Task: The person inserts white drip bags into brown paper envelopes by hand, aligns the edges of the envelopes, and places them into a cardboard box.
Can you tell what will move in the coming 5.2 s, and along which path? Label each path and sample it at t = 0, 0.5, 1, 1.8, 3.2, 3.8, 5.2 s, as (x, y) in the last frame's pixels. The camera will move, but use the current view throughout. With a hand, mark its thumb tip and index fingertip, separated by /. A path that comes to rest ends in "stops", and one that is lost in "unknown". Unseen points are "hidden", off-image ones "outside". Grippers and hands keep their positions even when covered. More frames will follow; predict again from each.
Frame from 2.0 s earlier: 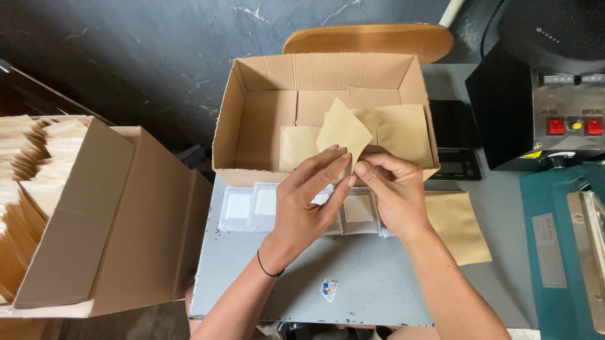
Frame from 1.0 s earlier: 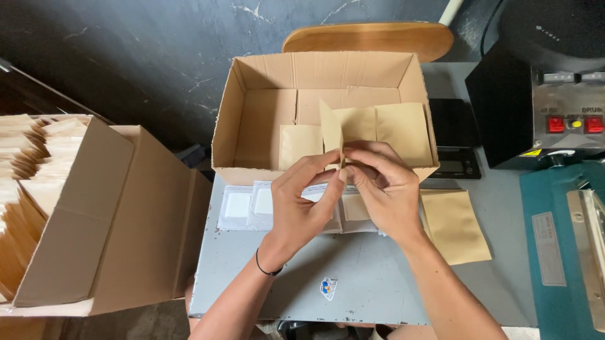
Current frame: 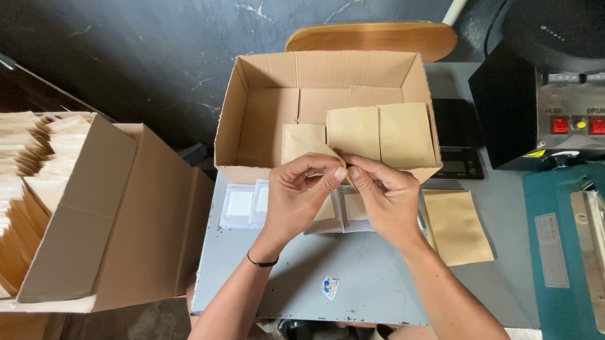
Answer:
brown paper envelope: (329, 157) (327, 155) (328, 156) (331, 160) (331, 161) (334, 161) (344, 141)
left hand: (345, 171)/(344, 168) (339, 168)/(342, 166) (341, 168)/(345, 168) (347, 175)/(342, 175) (342, 167)/(346, 173) (338, 168)/(326, 158) (341, 173)/(337, 159)
right hand: (351, 166)/(343, 152) (354, 172)/(348, 159) (350, 171)/(343, 159) (360, 174)/(348, 170) (361, 170)/(344, 164) (356, 171)/(348, 162) (348, 172)/(340, 166)

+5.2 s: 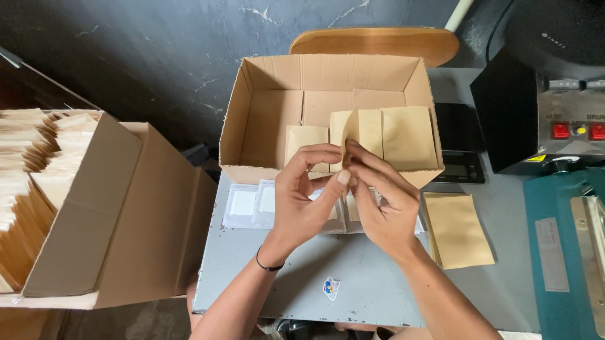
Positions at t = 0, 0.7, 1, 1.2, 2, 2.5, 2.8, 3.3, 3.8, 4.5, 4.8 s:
left hand: (345, 173)/(341, 159) (353, 177)/(349, 153) (351, 174)/(353, 155) (355, 178)/(359, 159) (362, 182)/(359, 160) (361, 182)/(358, 162) stops
right hand: (351, 172)/(344, 166) (362, 171)/(354, 164) (360, 166)/(354, 164) (362, 165)/(356, 165) (364, 162)/(359, 170) (364, 162)/(359, 168) (360, 166)/(357, 168) (361, 166)/(359, 164) stops

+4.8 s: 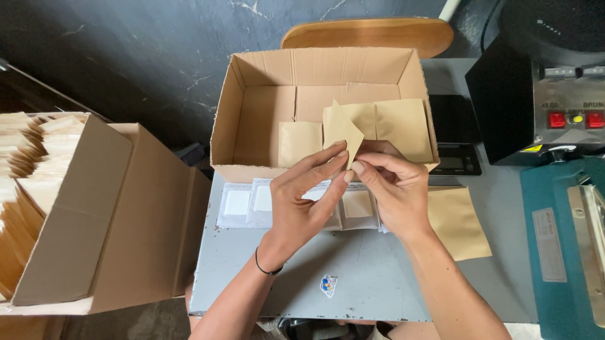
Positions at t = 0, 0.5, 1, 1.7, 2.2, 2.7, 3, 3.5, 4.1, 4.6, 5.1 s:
brown paper envelope: (344, 138) (345, 137) (343, 134) (337, 160) (334, 158) (335, 159) (335, 158) (334, 158) (332, 156) stops
left hand: (350, 176)/(349, 155) (352, 177)/(350, 157) (334, 166)/(340, 164) (339, 169)/(345, 170) (340, 170)/(344, 169) (340, 171)/(344, 169) (341, 171)/(345, 168) (339, 169)/(335, 160) (339, 169)/(341, 164) stops
right hand: (354, 163)/(351, 159) (357, 162)/(355, 155) (342, 169)/(332, 153) (354, 167)/(346, 157) (354, 165)/(345, 157) (355, 165)/(347, 156) (353, 165)/(345, 156) (352, 171)/(344, 160) stops

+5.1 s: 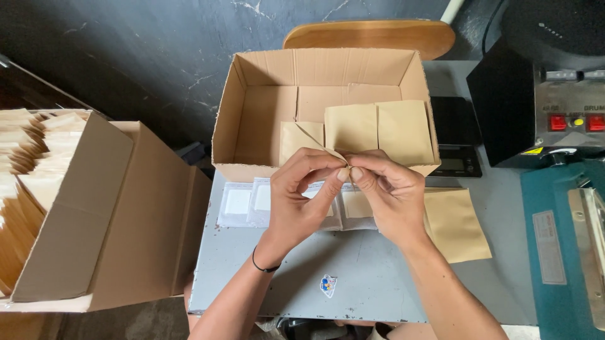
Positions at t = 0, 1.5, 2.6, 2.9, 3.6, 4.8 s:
brown paper envelope: (331, 153) (347, 143) (344, 142) (344, 142) (345, 142) (348, 144)
right hand: (353, 172)/(347, 162) (356, 162)/(352, 163) (350, 160)/(346, 160) (351, 163)/(347, 162) (357, 161)/(350, 161) (358, 161)/(352, 159)

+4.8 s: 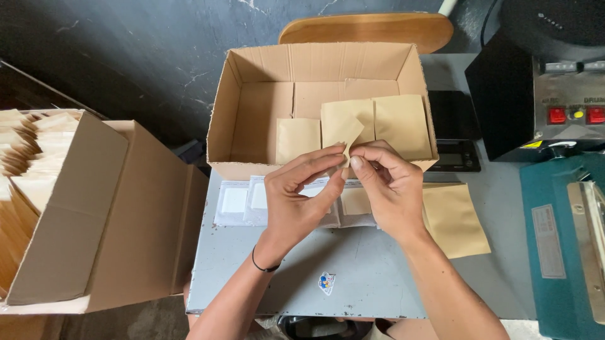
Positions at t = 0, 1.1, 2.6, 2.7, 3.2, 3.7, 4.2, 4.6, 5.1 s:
brown paper envelope: (344, 141) (328, 149) (327, 150) (327, 150) (329, 150) (329, 149) (329, 149) (329, 150) (324, 152)
left hand: (348, 174)/(344, 157) (336, 165)/(336, 159) (334, 167)/(340, 161) (334, 167)/(340, 161) (337, 170)/(341, 161) (338, 171)/(340, 161) (338, 170)/(340, 160) (338, 170)/(340, 160) (335, 174)/(331, 161)
right hand: (354, 157)/(348, 156) (348, 171)/(348, 152) stops

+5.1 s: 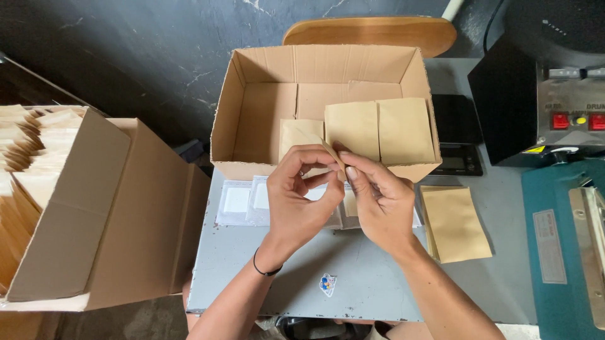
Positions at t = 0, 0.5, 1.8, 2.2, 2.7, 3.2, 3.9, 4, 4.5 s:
brown paper envelope: (330, 153) (327, 156) (320, 160) (339, 148) (331, 147) (336, 146) (305, 161) (295, 165) (294, 164)
left hand: (340, 175)/(337, 161) (337, 173)/(317, 147) (328, 180)/(334, 169) (297, 143)/(299, 138) (285, 140)/(289, 142) (290, 138)/(294, 140) (267, 131)/(282, 115) (265, 134)/(276, 115) (260, 133)/(270, 113)
right hand: (353, 170)/(343, 155) (346, 170)/(336, 156) (351, 166)/(346, 172) (384, 147)/(388, 149) (367, 151)/(374, 156) (367, 151)/(379, 165) (338, 177)/(341, 187) (322, 181)/(324, 188) (322, 184)/(331, 197)

